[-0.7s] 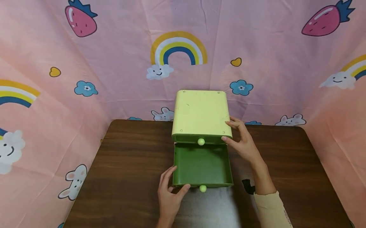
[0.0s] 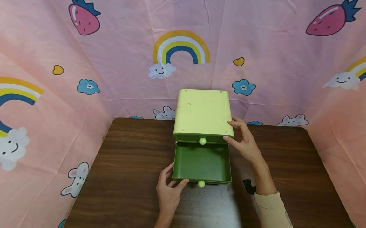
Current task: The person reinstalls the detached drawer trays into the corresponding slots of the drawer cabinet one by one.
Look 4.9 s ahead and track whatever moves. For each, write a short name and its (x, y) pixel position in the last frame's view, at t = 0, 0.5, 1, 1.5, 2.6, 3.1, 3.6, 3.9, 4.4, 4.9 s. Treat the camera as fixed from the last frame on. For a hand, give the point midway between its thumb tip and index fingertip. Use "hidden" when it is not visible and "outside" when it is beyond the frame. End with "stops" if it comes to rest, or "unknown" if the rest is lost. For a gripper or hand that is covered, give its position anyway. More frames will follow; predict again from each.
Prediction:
green drawer tray with round knob: (202, 164) (203, 161) (203, 160) (202, 157) (203, 154) (202, 151) (202, 151) (202, 150) (201, 148) (201, 147)
left hand: (175, 170) (176, 165) (175, 163) (176, 157) (174, 152) (174, 146) (174, 144) (174, 141) stops

